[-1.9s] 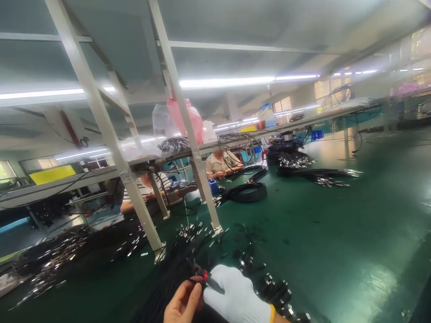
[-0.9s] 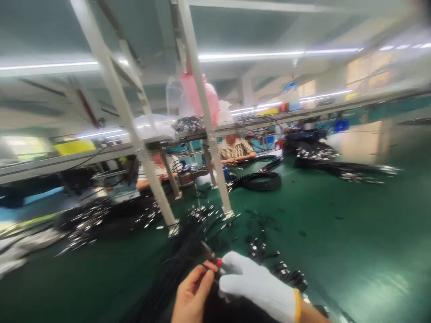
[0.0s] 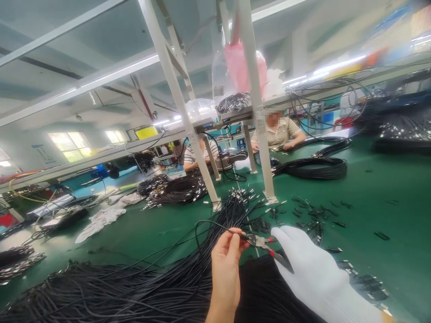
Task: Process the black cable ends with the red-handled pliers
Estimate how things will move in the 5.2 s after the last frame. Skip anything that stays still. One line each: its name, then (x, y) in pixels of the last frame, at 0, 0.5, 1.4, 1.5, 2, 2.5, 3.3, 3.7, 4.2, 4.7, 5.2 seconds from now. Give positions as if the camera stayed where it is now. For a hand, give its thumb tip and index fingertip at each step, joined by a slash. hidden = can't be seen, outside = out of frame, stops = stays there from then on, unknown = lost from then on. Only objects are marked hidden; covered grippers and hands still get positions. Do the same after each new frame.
black cable with connector: (203, 221) (206, 222) (208, 219) (209, 219) (208, 219) (209, 219) (209, 218) (209, 219) (206, 224) (219, 251) (229, 218)
left hand: (241, 232)/(242, 232) (246, 233)/(247, 234) (246, 234)/(247, 236) (247, 234)/(248, 237) (247, 234)/(248, 237) (247, 232)/(248, 236) (251, 236)/(247, 234) (251, 236)/(248, 236) (249, 237)/(245, 237) stops
right hand: (282, 248)/(275, 230) (279, 246)/(275, 226) (281, 248)/(274, 231) (280, 247)/(274, 231) (280, 247)/(275, 234) (278, 245)/(277, 237) (279, 249)/(279, 246) (278, 251)/(276, 244) (279, 252)/(279, 250) (276, 256)/(279, 260) (280, 246)/(277, 233)

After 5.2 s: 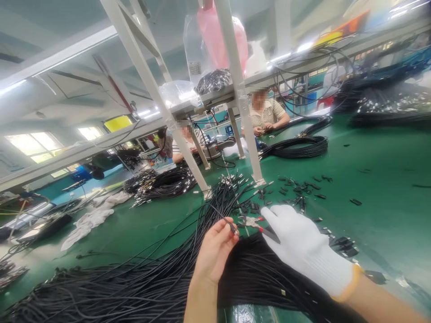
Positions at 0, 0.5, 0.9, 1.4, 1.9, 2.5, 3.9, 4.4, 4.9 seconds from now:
red-handled pliers: (259, 225) (257, 232) (257, 235) (257, 239) (260, 230) (255, 233) (258, 233) (263, 233) (257, 229)
black cable with connector: (215, 206) (213, 204) (214, 208) (216, 208) (201, 207) (196, 205) (190, 209) (194, 204) (215, 230)
left hand: (234, 223)/(232, 221) (237, 228)/(239, 223) (241, 232)/(242, 227) (241, 237)/(242, 231) (232, 228)/(230, 225) (233, 226)/(232, 224) (236, 221)/(233, 227) (243, 228)/(241, 222) (234, 227)/(239, 223)
right hand: (266, 225)/(263, 214) (263, 229)/(258, 213) (264, 232)/(261, 221) (264, 237)/(269, 236) (265, 231)/(271, 234) (264, 234)/(260, 219) (262, 232)/(270, 235) (266, 232)/(273, 238) (264, 236)/(261, 225)

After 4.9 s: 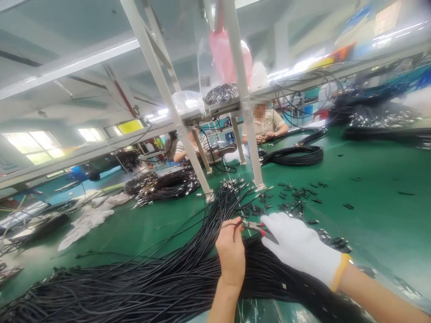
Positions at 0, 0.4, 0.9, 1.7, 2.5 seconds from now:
red-handled pliers: (260, 229) (254, 229) (250, 228) (258, 223) (258, 230)
black cable with connector: (222, 227) (227, 267) (233, 284) (198, 202) (212, 203)
left hand: (240, 225)/(244, 221) (232, 227)/(238, 219) (229, 226)/(235, 218) (231, 215)/(232, 221) (243, 218)/(243, 224)
right hand: (267, 234)/(264, 225) (262, 234)/(263, 229) (259, 231)/(262, 233) (263, 225)/(261, 220) (264, 229)/(258, 215)

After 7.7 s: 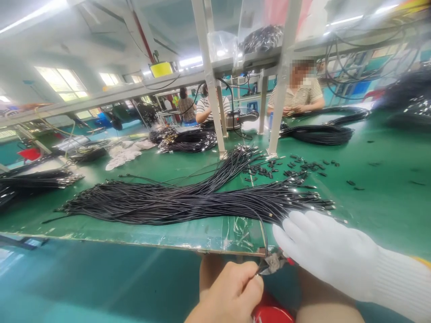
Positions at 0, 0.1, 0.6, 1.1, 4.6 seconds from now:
red-handled pliers: (280, 259) (279, 259) (283, 237) (307, 271) hidden
black cable with connector: (263, 229) (262, 229) (258, 218) (264, 214) (265, 218)
left hand: (259, 276)/(253, 298) (258, 275)/(253, 300) (252, 263)/(265, 272) (275, 254)/(279, 255) (305, 272)/(289, 250)
right hand: (292, 234)/(284, 235) (290, 232)/(287, 237) (286, 242)/(287, 240) (307, 275)/(301, 261) unknown

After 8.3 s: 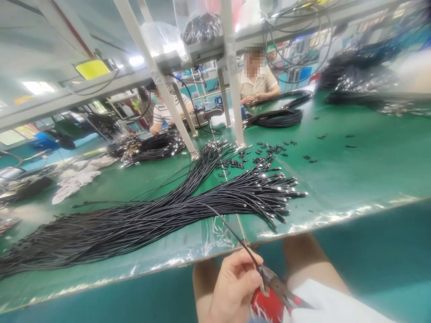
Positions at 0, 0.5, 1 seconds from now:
left hand: (262, 276)/(260, 263) (256, 264)/(259, 264) (257, 260)/(252, 264)

